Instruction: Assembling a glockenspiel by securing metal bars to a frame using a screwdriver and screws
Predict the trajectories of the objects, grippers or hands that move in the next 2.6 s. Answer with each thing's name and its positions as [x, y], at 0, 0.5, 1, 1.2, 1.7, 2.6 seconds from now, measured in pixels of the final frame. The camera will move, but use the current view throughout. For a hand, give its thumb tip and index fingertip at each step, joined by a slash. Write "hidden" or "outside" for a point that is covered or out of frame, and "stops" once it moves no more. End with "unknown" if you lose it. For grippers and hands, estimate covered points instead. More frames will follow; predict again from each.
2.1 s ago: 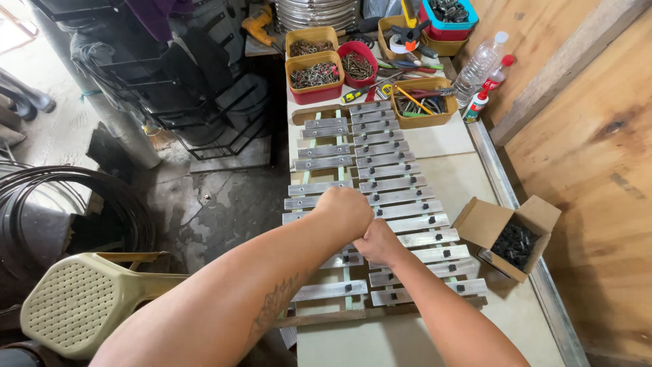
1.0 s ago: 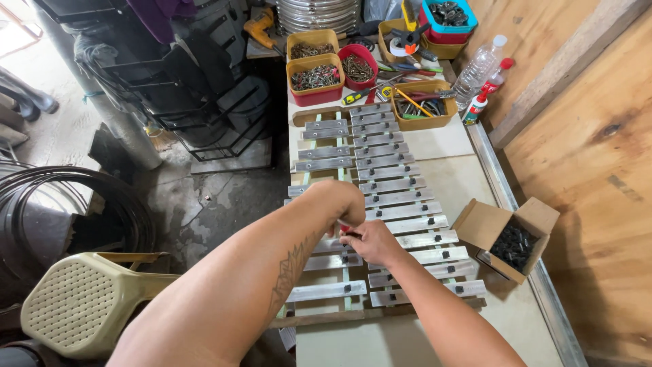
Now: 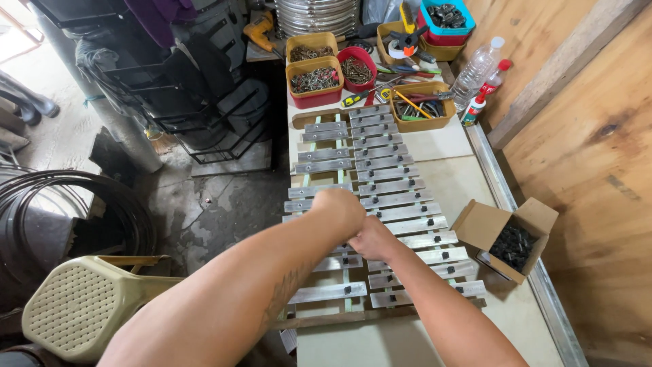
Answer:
left hand: [343, 223]/[342, 226] [352, 218]/[347, 215] [360, 216]/[354, 220] [364, 220]/[358, 224] [348, 227]/[348, 217] [353, 227]/[346, 230]

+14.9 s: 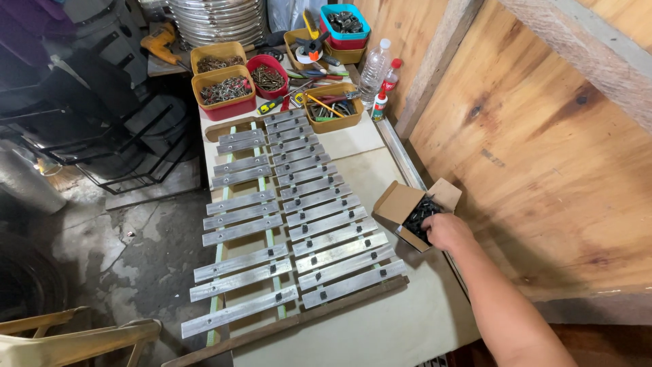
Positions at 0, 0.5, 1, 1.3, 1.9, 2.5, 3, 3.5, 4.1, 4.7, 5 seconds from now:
glockenspiel: [285, 217] [285, 217] [285, 217] [286, 216] [285, 218] [286, 223] [291, 235] [294, 244] [296, 252] [298, 258] [299, 265]
black screw: hidden [419, 223] [425, 274] [417, 280] [416, 283] [420, 287] [430, 302] [436, 314] [440, 324] [443, 330] [447, 337]
right hand: [429, 230]/[423, 226] [417, 229]/[417, 223] [415, 272]/[413, 264] [413, 285]/[411, 269] [413, 294]/[409, 278] [419, 296]/[415, 282] [429, 310]/[422, 293] [436, 321]/[427, 306] [439, 331]/[430, 315] [444, 339]/[434, 321] [448, 346]/[437, 326]

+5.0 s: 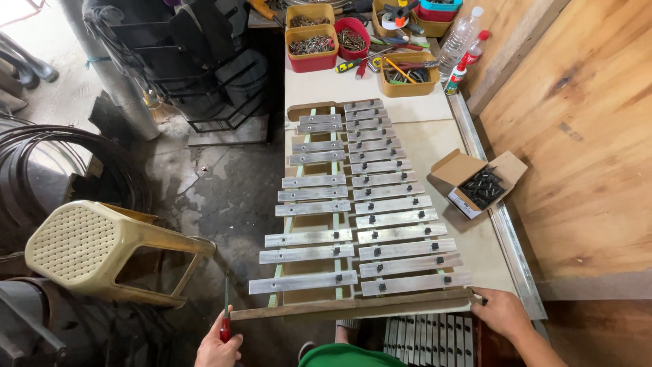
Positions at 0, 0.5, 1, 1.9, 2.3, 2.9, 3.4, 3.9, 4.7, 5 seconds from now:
red-handled screwdriver: [225, 319] [224, 326] [222, 324] [221, 317] [221, 316] [221, 318] [222, 321] [190, 348] [359, 300] [351, 287]
left hand: [238, 337]/[230, 305] [236, 344]/[230, 313] [235, 339]/[230, 314] [232, 331]/[229, 314] [232, 328]/[227, 312] [232, 329]/[227, 313] [233, 331]/[229, 315] [210, 345]/[210, 338] [350, 319]/[351, 315] [353, 302]/[354, 295]
right hand: [478, 305]/[470, 289] [479, 314]/[470, 299] [472, 310]/[473, 291] [466, 310]/[467, 294] [468, 311]/[469, 293] [468, 311]/[469, 295] [468, 311]/[470, 295] [444, 360]/[437, 348] [361, 320]/[337, 296] [367, 307]/[342, 297]

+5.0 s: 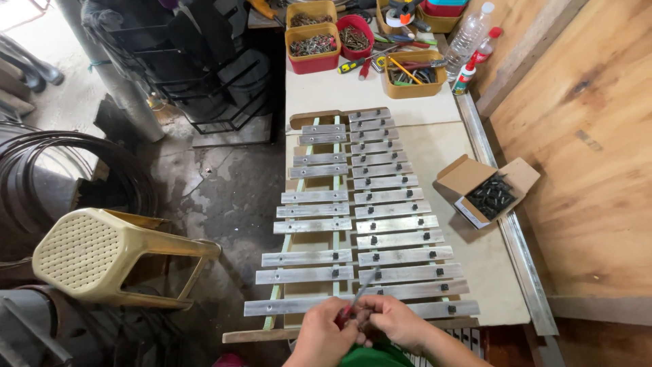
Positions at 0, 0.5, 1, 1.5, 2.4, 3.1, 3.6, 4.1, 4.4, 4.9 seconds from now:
red-handled screwdriver: [352, 304] [326, 292] [301, 304] [297, 303] [265, 210] [266, 213] [267, 214] [267, 212] [264, 212] [253, 218]
black screw: hidden hidden [318, 327] [312, 320] [378, 236] [374, 249] [374, 251] [375, 249] [372, 237] [407, 230]
left hand: [355, 321]/[356, 313] [332, 313]/[333, 311] [309, 328]/[314, 327] [300, 326]/[307, 323] [270, 225]/[270, 220] [276, 230]/[274, 226] [276, 231]/[275, 227] [276, 230]/[275, 226] [272, 227]/[272, 225] [264, 231]/[265, 231]
right hand: [369, 325]/[343, 314] [353, 317]/[344, 308] [313, 341]/[318, 321] [308, 330]/[310, 310] [380, 240]/[371, 214] [368, 243]/[354, 223] [367, 243]/[352, 224] [368, 242]/[353, 222] [370, 232]/[361, 211] [406, 223]/[402, 210]

